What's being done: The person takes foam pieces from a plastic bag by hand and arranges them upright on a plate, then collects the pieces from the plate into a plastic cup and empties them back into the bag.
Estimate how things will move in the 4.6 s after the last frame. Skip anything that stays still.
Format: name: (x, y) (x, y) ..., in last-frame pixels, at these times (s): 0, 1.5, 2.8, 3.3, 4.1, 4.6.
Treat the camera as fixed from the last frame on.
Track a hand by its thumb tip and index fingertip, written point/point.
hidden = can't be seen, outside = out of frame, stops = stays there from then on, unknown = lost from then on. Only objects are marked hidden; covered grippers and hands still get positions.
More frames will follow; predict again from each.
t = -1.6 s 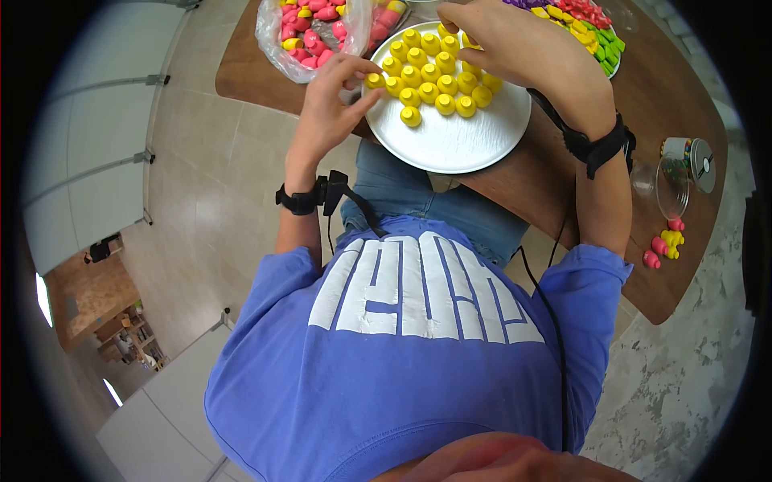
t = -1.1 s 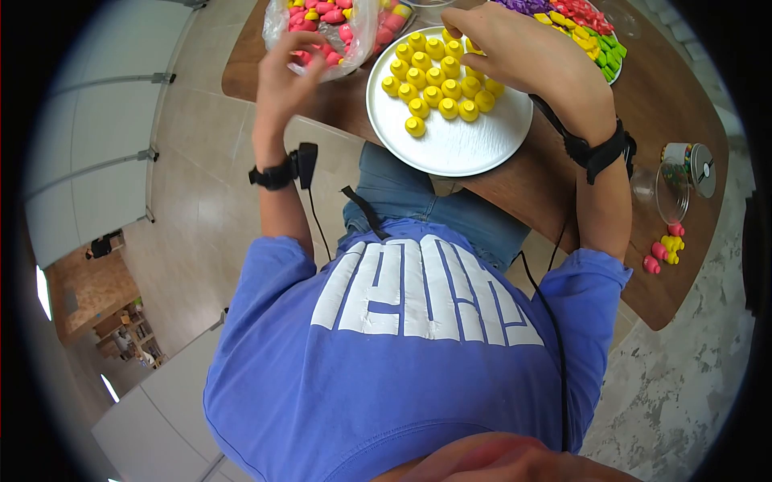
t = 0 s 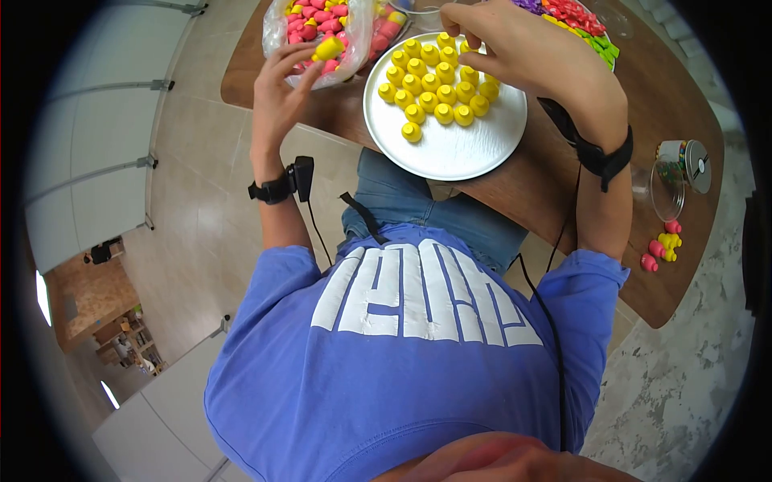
yellow foam piece: (327, 49) (406, 114) (414, 110) stops
left hand: (316, 62)/(311, 48) (389, 122)/(388, 108) (328, 75)/(322, 69) (334, 79)/(337, 65) (335, 29)/(334, 18) (334, 25)/(333, 27)
right hand: (475, 53)/(474, 34) outside unknown

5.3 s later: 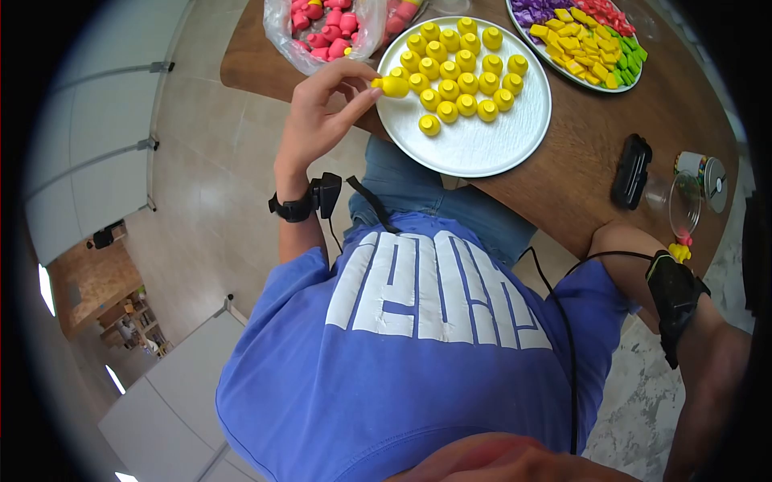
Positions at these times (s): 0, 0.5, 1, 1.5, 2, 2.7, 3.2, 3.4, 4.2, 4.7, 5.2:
yellow foam piece: (392, 86) (410, 99) stops
yellow foam piece: hidden hidden hidden hidden hidden hidden outside outside outside (382, 96) (406, 91)
left hand: (376, 90)/(375, 75) (401, 101)/(400, 87) (404, 104)/(403, 85) (347, 31)/(342, 27) outside outside outside outside outside (371, 97)/(369, 79) (378, 82)/(379, 67)

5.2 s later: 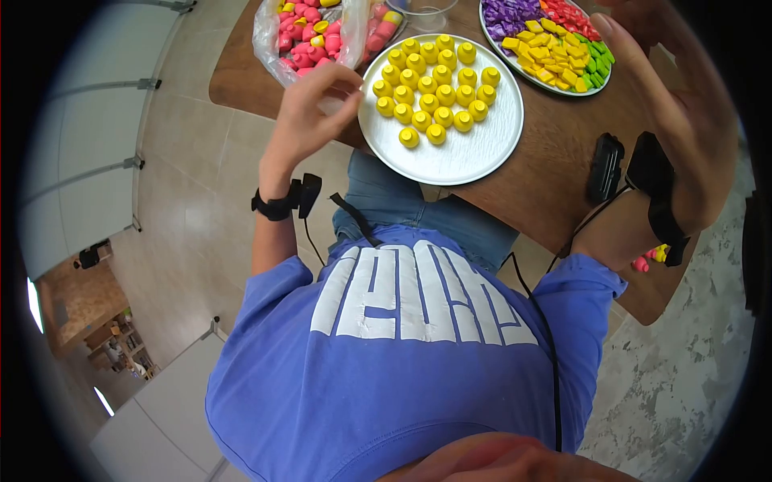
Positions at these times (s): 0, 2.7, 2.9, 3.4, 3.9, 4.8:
yellow foam piece: hidden hidden hidden outside (371, 124) (394, 115)
left hand: (360, 98)/(361, 83) (324, 45)/(320, 35) (326, 1)/outside (330, 2)/outside (371, 132)/(366, 108) (292, 1)/outside
right hand: (602, 19)/(606, 8) (573, 25)/outside (581, 19)/outside (593, 23)/outside (579, 25)/outside (527, 27)/outside

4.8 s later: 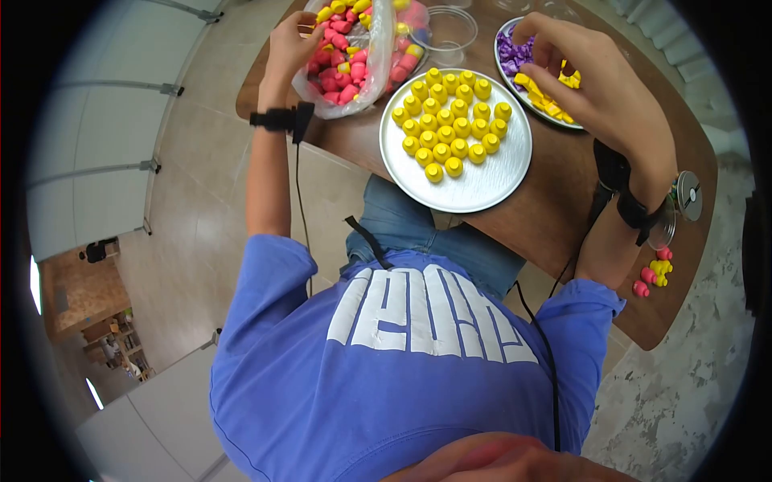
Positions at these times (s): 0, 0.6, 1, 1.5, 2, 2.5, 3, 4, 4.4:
yellow foam piece: hidden (345, 31) (397, 163) (409, 162) stops
left hand: (322, 27)/(314, 18) (350, 39)/(344, 23) (399, 174)/(398, 146) (353, 94)/(348, 76) (302, 33)/(302, 25) (298, 40)/(299, 22) (286, 56)/(298, 34) (358, 24)/(358, 12) (339, 44)/(335, 32)
right hand: (534, 68)/(521, 38) (554, 73)/(557, 56) (549, 76)/(550, 58) (550, 66)/(547, 40) (561, 66)/(558, 46) (561, 68)/(563, 44) (559, 74)/(556, 44) (547, 73)/(536, 37) (545, 67)/(554, 53)

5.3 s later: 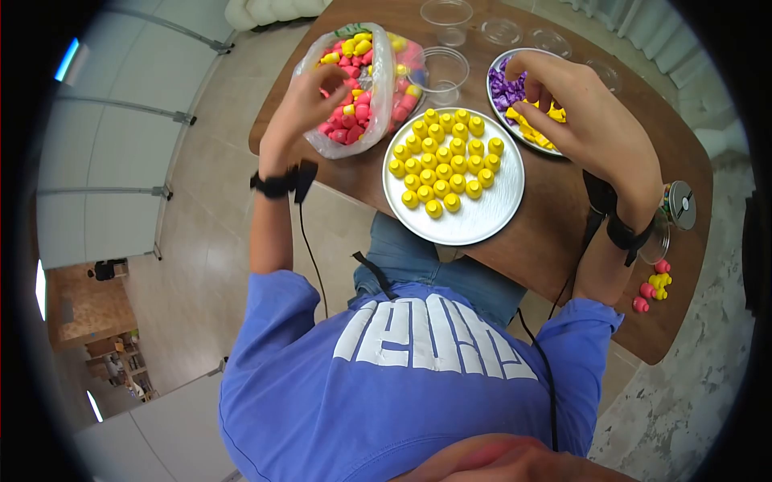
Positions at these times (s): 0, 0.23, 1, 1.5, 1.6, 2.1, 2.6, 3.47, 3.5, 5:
yellow foam piece: hidden (348, 47) (380, 185) (393, 185) stops
yellow foam piece: hidden hidden hidden hidden hidden (331, 60) (355, 123) (403, 170) stops
left hand: (351, 93)/(348, 79) (359, 50)/(353, 41) (382, 191)/(377, 174) (387, 186)/(381, 170) (371, 167)/(365, 155) (338, 61)/(336, 54) (356, 122)/(351, 108) (380, 187)/(373, 169) (374, 181)/(367, 163) (383, 188)/(380, 171)
right hand: (523, 100)/(520, 88) (526, 110)/(523, 81) (523, 112)/(520, 79) (527, 103)/(515, 76) (530, 101)/(518, 75) (534, 106)/(536, 81) (541, 108)/(528, 77) (531, 107)/(522, 77) (533, 105)/(518, 75) (530, 111)/(527, 83)

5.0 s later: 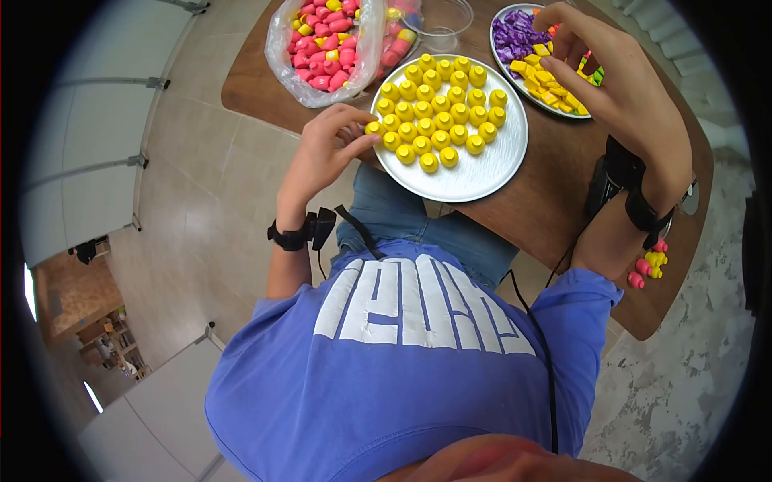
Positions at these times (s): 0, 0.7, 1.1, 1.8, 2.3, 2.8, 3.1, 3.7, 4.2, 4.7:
yellow foam piece: (374, 129) (394, 137) stops
yellow foam piece: hidden hidden (332, 2) (358, 96) (388, 120) (397, 121) stops
yellow foam piece: hidden hidden hidden hidden hidden hidden outside (360, 106) (380, 120) (386, 117)
left hand: (371, 138)/(368, 119) (300, 27)/(297, 20) (330, 6)/outside (340, 92)/(341, 79) (383, 128)/(383, 116) outside outside (363, 112)/(360, 97) (381, 133)/(375, 111) (344, 66)/(343, 53)
right hand: (556, 64)/(554, 34) (559, 61)/(562, 32) (566, 61)/(567, 31) (570, 63)/(571, 30) (561, 63)/(550, 25) (569, 61)/(571, 33) (575, 58)/(579, 33) (541, 54)/(538, 32) (536, 49)/(537, 32) (552, 55)/(543, 24)

